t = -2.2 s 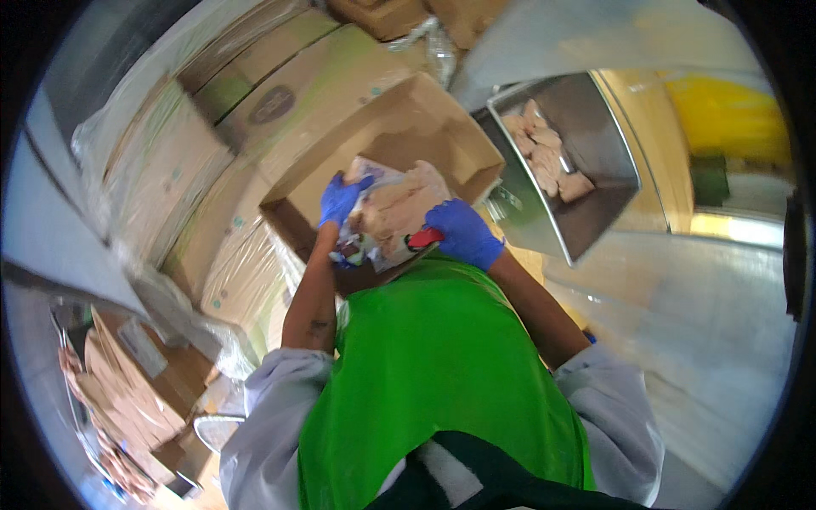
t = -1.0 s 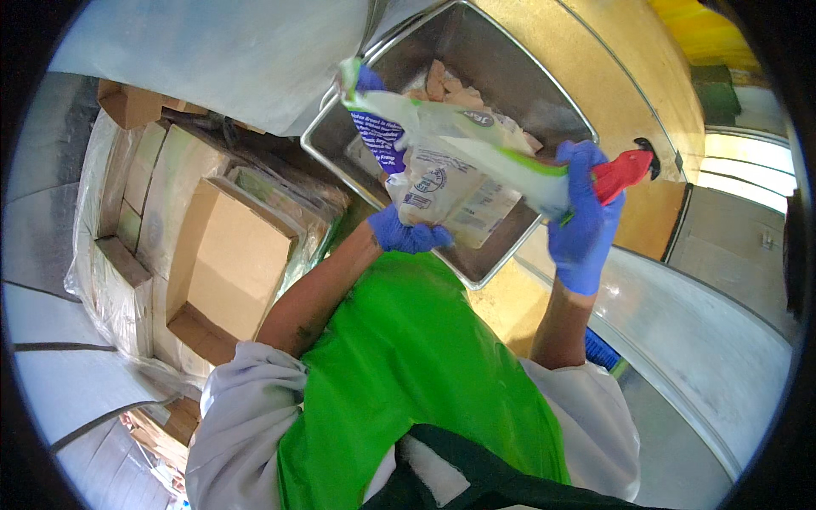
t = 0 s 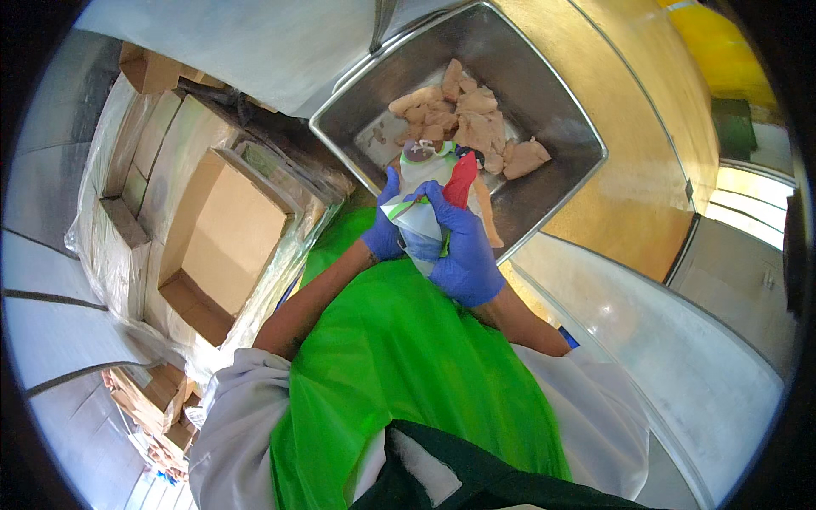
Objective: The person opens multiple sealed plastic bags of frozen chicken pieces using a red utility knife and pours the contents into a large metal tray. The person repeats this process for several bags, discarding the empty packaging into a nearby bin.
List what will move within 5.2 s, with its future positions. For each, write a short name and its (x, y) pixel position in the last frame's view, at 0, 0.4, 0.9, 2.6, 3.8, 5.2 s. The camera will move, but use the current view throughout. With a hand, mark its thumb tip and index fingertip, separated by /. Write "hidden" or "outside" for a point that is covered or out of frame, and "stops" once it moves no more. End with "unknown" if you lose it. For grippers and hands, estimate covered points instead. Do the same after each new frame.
red utility knife: (460, 180) (456, 141) (614, 137) (579, 112) (330, 83) (244, 355)
printed plastic chicken bag: (431, 204) (446, 188) (494, 168) (450, 129) (380, 191) (228, 406)
left hand: (438, 231)/(455, 197) (443, 190)/(448, 166) (414, 162)/(434, 150) (455, 204)/(451, 202) (379, 200)/(378, 179) (244, 397)/(244, 395)
right hand: (421, 206)/(413, 201) (419, 180)/(426, 151) (569, 139)/(575, 123) (499, 131)/(516, 111) (322, 149)/(326, 139) (241, 361)/(245, 345)

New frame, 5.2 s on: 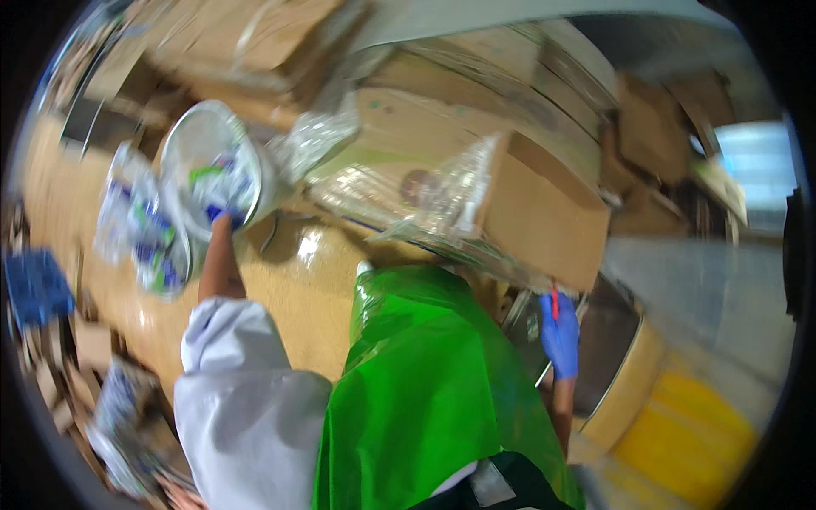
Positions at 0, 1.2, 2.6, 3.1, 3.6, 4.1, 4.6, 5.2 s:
red utility knife: (555, 303) (546, 189) (562, 205) (570, 205) (594, 210) (618, 210) (620, 203) (585, 206)
left hand: (237, 208)/(235, 205) (559, 267)/(564, 256) (587, 257)/(585, 248) (585, 262)/(584, 248) (597, 263)/(597, 253) (604, 256)/(608, 248) (593, 240)/(590, 237) (585, 271)/(587, 264)
right hand: (544, 299)/(549, 297) (559, 171)/(539, 174) (562, 189)/(551, 199) (573, 190)/(555, 198) (602, 192)/(582, 199) (626, 194)/(606, 199) (625, 188)/(607, 191) (590, 191)/(575, 197)

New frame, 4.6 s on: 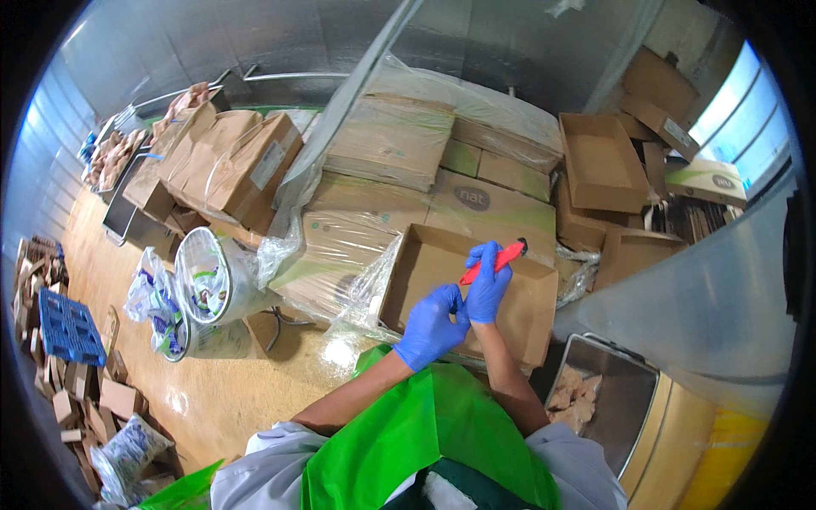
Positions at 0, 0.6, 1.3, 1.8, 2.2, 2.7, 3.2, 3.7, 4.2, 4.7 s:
red utility knife: (495, 263) (487, 277) (416, 339) (444, 332) (436, 349) (418, 295) (451, 293) (473, 271) (539, 251) (727, 305)
open brown cardboard tray: (469, 297) (469, 297) (469, 297) (469, 297) (475, 300) (475, 290) (457, 281) (468, 249) (498, 236) (643, 187)
clear plastic wrap: (367, 291) (367, 291) (367, 291) (380, 316) (400, 295) (391, 304) (361, 296) (387, 331) (406, 327) (357, 347)
left hand: (464, 310)/(458, 308) (478, 344)/(481, 336) (375, 358)/(370, 364) (378, 307)/(389, 312) (387, 310)/(389, 315) (370, 317)/(378, 315) (302, 306)/(303, 304) (401, 318)/(371, 271) (428, 364)/(435, 356) (300, 420)/(300, 423)
right hand: (493, 245)/(476, 256) (486, 260)/(473, 272) (416, 349)/(423, 339) (440, 342)/(448, 333) (430, 353)/(435, 345) (407, 302)/(426, 323) (436, 310)/(448, 326) (451, 281)/(464, 301) (516, 243)/(514, 242) (723, 258)/(730, 249)

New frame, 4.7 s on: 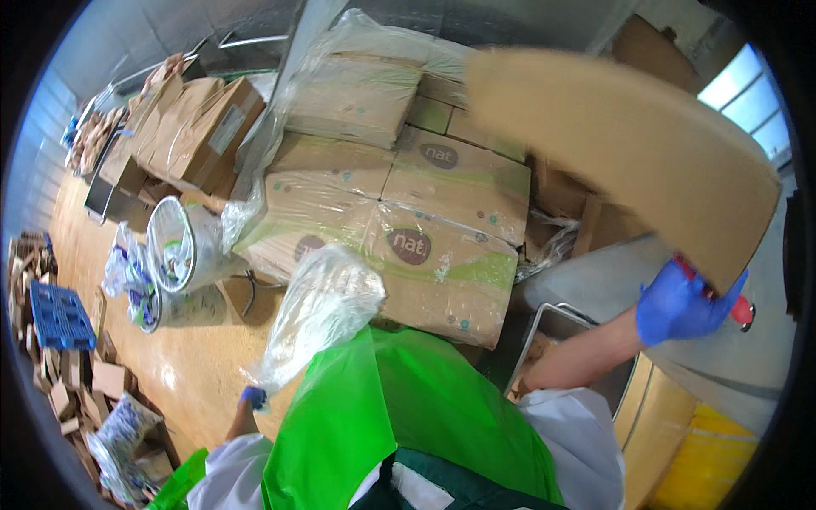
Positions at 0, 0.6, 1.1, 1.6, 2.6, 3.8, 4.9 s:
red utility knife: (724, 301) (379, 268) (429, 258) (503, 282) (405, 285) (519, 305) (467, 298)
open brown cardboard tray: (631, 153) (667, 129) stops
clear plastic wrap: (321, 310) (339, 278) (377, 295) (303, 276) (183, 244) (177, 240) (177, 240)
cardboard box lid with nat logo: (353, 99) (353, 99) (353, 99) (353, 99) (353, 99) (361, 93) (349, 184)
cardboard box of chicken bags: hidden hidden hidden hidden hidden (351, 121) (349, 198)
clear plastic wrap: hidden hidden hidden hidden hidden (352, 101) (350, 186)
left hand: (268, 385)/(268, 389) (287, 296)/(295, 277) (374, 305)/(378, 276) (279, 254)/(288, 242) (203, 253)/(210, 256) (374, 126)/(389, 141) (331, 253)/(348, 267)
right hand: (723, 241)/(732, 232) (362, 270)/(354, 266) (414, 261)/(394, 256) (486, 269)/(478, 264) (388, 283)/(387, 288) (510, 297)/(503, 301) (462, 291)/(449, 301)

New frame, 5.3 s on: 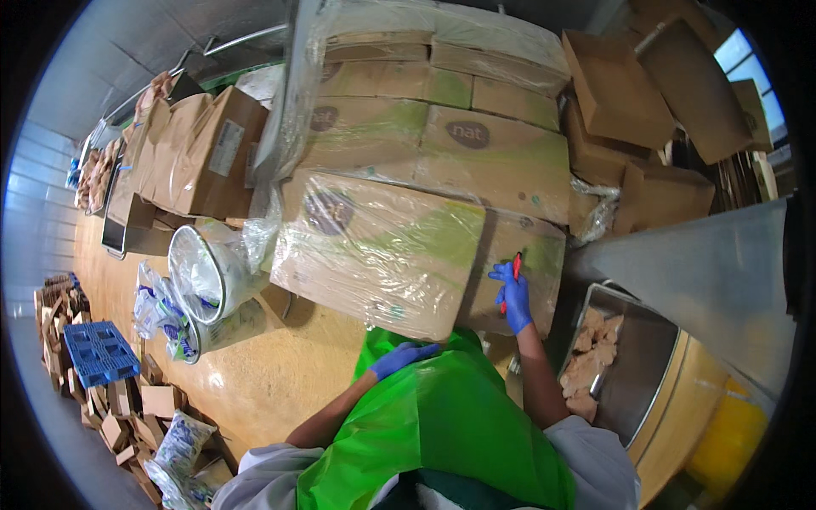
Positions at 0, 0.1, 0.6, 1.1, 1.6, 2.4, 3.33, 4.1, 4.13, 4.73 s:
red utility knife: (514, 274) (523, 284) (529, 348) (477, 243) (467, 312) (450, 362) (476, 336) (505, 279) (508, 283) (492, 293)
cardboard box lid with nat logo: (379, 255) (380, 255) (380, 247) (383, 250) (394, 248) (377, 262) (364, 257) (392, 247) (396, 247) (410, 251)
cardboard box of chicken bags: (379, 261) (380, 262) (378, 251) (381, 253) (392, 253) (376, 268) (373, 261) (404, 253) (409, 254) (430, 262)
clear plastic wrap: (379, 255) (380, 255) (383, 244) (373, 260) (374, 280) (320, 275) (278, 236) (293, 266) (291, 267) (293, 257)
left hand: (433, 351)/(436, 342) (431, 344)/(433, 336) (458, 220)/(460, 210) (454, 242)/(447, 230) (440, 291)/(430, 267) (366, 338)/(359, 326) (293, 239)/(291, 256) (281, 288)/(292, 291) (278, 288)/(289, 291) (284, 272)/(292, 281)
right hand: (510, 266)/(497, 272) (518, 279)/(507, 283) (523, 341)/(514, 342) (483, 249)/(481, 248) (474, 311)/(471, 314) (460, 371)/(461, 366) (461, 340)/(464, 341) (488, 277)/(489, 270) (490, 277)/(491, 270) (503, 293)/(512, 286)

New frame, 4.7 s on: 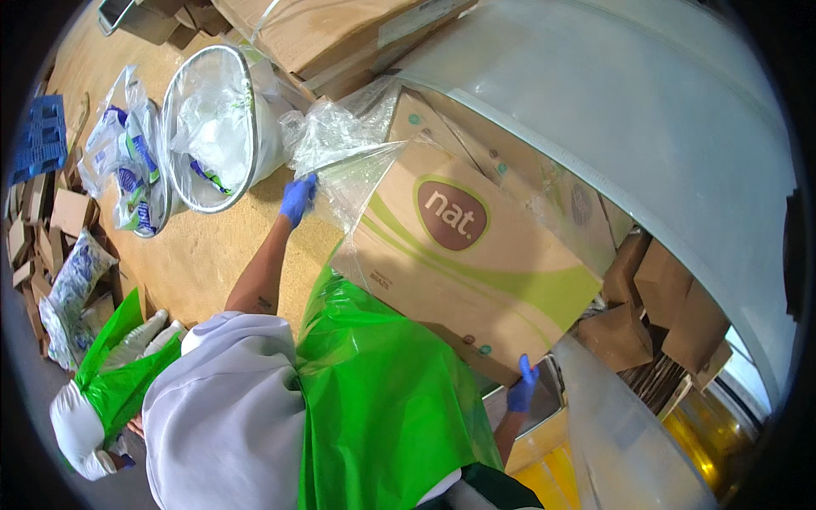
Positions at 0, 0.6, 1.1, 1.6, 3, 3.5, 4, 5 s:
red utility knife: (530, 371) (543, 416) (508, 430) (496, 445) (593, 388) (596, 437) (638, 264) (514, 301)
cardboard box lid with nat logo: (469, 261) (488, 303) (494, 330) (542, 410) (617, 377) (649, 376) (768, 262) hidden
cardboard box of chicken bags: (465, 268) hidden hidden hidden (439, 263) (459, 246) stops
clear plastic wrap: (347, 178) (338, 204) (352, 190) (343, 161) (380, 205) (380, 205) (354, 191) (355, 226)
left hand: (313, 174)/(315, 189) (357, 214)/(357, 214) (345, 196)/(336, 203) (310, 164)/(311, 168) (346, 236)/(352, 228) (304, 249)/(307, 251) (310, 205)/(294, 207) (418, 257)/(408, 215)
right hand: (523, 359)/(525, 351) (512, 406)/(543, 378) (462, 431)/(501, 396) (466, 446)/(482, 412) (587, 384)/(590, 372) (596, 429)/(601, 416) (638, 266)/(640, 242) (509, 301)/(500, 299)

